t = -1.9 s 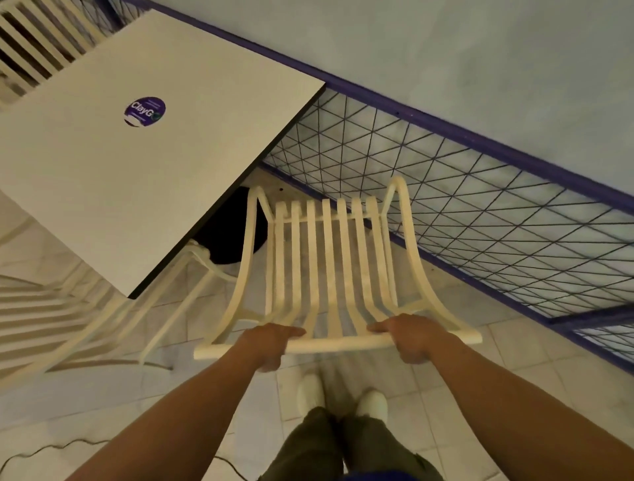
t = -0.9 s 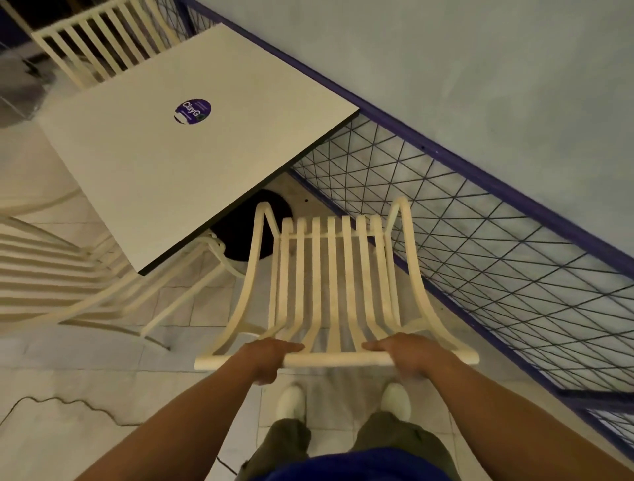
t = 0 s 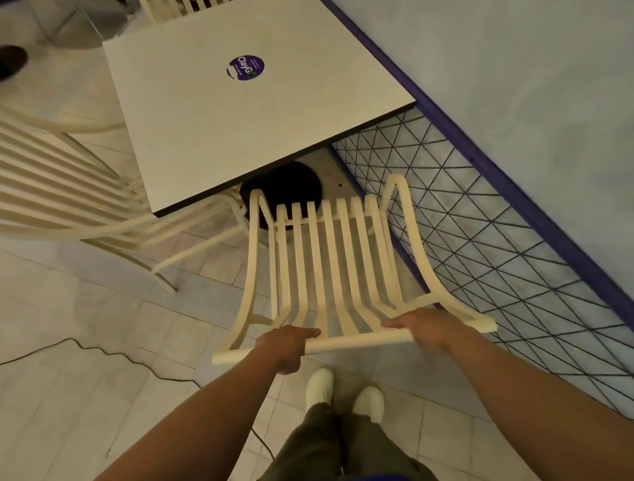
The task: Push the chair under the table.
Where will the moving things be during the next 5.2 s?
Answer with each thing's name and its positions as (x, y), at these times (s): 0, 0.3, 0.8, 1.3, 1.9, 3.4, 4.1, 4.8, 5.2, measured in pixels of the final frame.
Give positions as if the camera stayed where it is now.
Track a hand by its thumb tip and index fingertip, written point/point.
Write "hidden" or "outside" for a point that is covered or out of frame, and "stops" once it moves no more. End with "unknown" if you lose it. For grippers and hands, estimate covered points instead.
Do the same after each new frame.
cream slatted armchair: (337, 280) (332, 282) (362, 269) (389, 242) (385, 234) (380, 219) (382, 220) stops
left hand: (292, 359)/(318, 326) (294, 361)/(319, 328) (331, 352)/(348, 319) (376, 325)/(385, 288) (373, 322)/(378, 283) (362, 294)/(373, 263) (364, 294)/(375, 263) (367, 297)/(378, 266) (371, 295)/(381, 264)
right hand: (423, 340)/(380, 317) (423, 344)/(381, 319) (450, 315)/(408, 300) (481, 264)/(437, 261) (478, 260)/(442, 251) (470, 232)/(435, 230) (473, 234)/(437, 229) (473, 238)/(439, 232) (477, 234)/(442, 230)

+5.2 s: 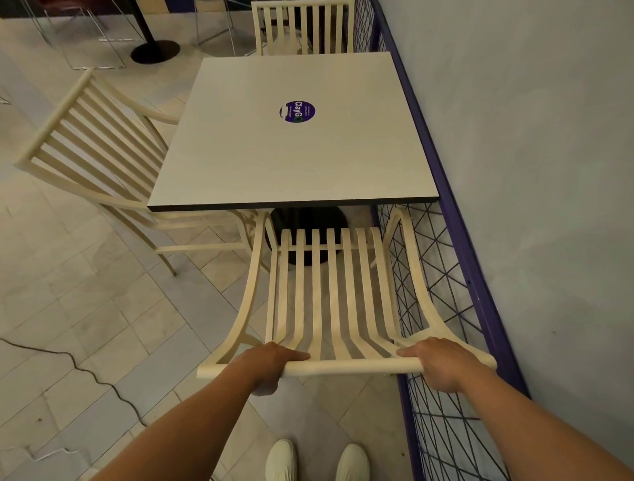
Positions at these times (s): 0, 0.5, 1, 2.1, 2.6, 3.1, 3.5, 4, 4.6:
cream slatted armchair: (334, 307) (334, 299) (333, 300) (331, 299) (329, 301) (236, 259) stops
left hand: (277, 379)/(309, 350) (279, 367)/(310, 340) (279, 366)/(308, 339) (280, 366)/(305, 336) (297, 386)/(299, 338) (157, 422)/(159, 372) outside outside outside
right hand: (428, 371)/(393, 345) (428, 360)/(393, 335) (426, 355)/(391, 331) (418, 363)/(390, 334) (357, 373)/(347, 340) (198, 393)/(195, 357) (2, 372)/(29, 334) outside outside

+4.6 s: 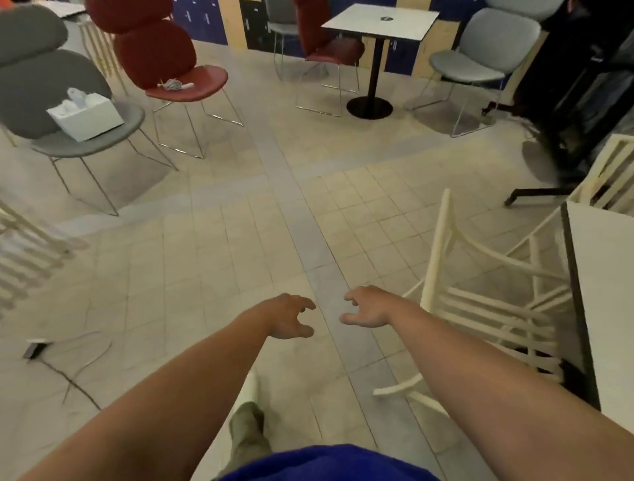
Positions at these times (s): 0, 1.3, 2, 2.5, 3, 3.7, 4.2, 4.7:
cream slatted armchair: (471, 312) (471, 312) (470, 290) (469, 301) (476, 301) (484, 301) stops
left hand: (313, 331)/(313, 303) (415, 216)/(446, 222) (428, 224)/(449, 236) (441, 227)/(447, 251) (447, 228)/(454, 250) (456, 227)/(462, 250) (450, 234)/(453, 240) (453, 237)/(457, 243)
right hand: (338, 319)/(347, 295) (414, 228)/(445, 237) (419, 262)/(445, 273) (418, 300)/(435, 295) (428, 301)/(445, 295) (438, 300)/(455, 295) (441, 293)/(452, 295) (444, 297)/(457, 298)

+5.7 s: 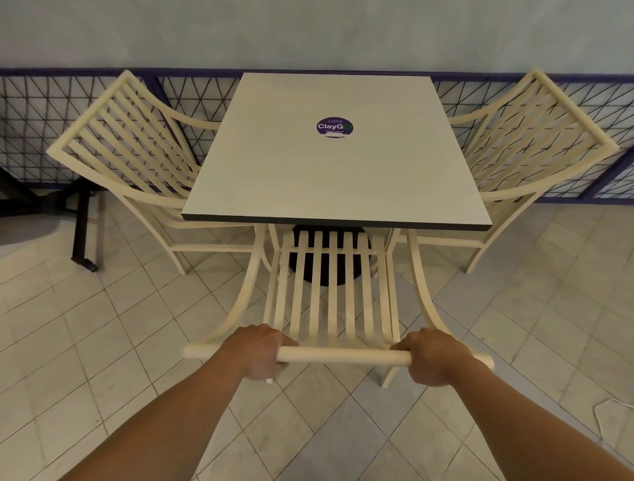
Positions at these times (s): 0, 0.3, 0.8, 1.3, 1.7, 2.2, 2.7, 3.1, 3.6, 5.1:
cream slatted armchair: (333, 303) (333, 300) (333, 296) (146, 150) stops
cream slatted armchair: (151, 166) (151, 166) (151, 166) (151, 166) (151, 166) (151, 166) (151, 166) (151, 166) (151, 166) (158, 141)
left hand: (285, 362)/(302, 348) (298, 357)/(299, 344) (287, 363)/(290, 331) outside/(283, 430) outside outside outside outside outside (85, 100)/(105, 108)
right hand: (409, 365)/(388, 347) (404, 359)/(388, 341) (388, 367)/(392, 345) (331, 467)/(339, 409) outside outside outside outside outside (71, 113)/(98, 117)

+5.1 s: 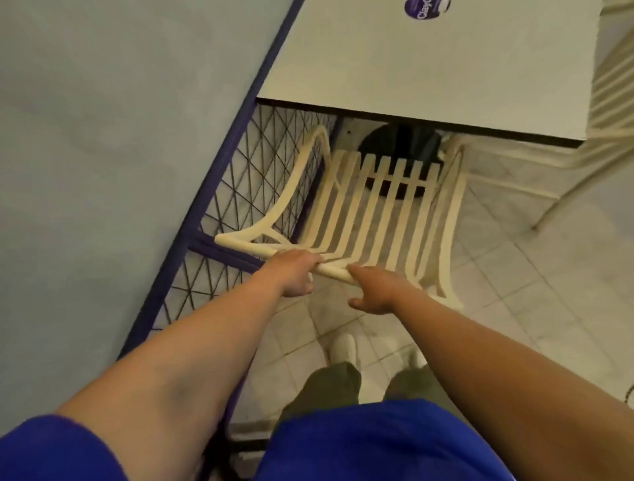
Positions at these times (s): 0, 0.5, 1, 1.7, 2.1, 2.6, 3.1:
left hand: (311, 284)/(324, 260) (289, 267)/(329, 261) (277, 260)/(317, 252) (277, 248)/(314, 239) stops
right hand: (347, 300)/(348, 269) (376, 294)/(357, 268) (358, 285)/(343, 263) (354, 272)/(339, 251) (353, 272)/(337, 249) (355, 273)/(338, 249) (356, 275)/(339, 254)

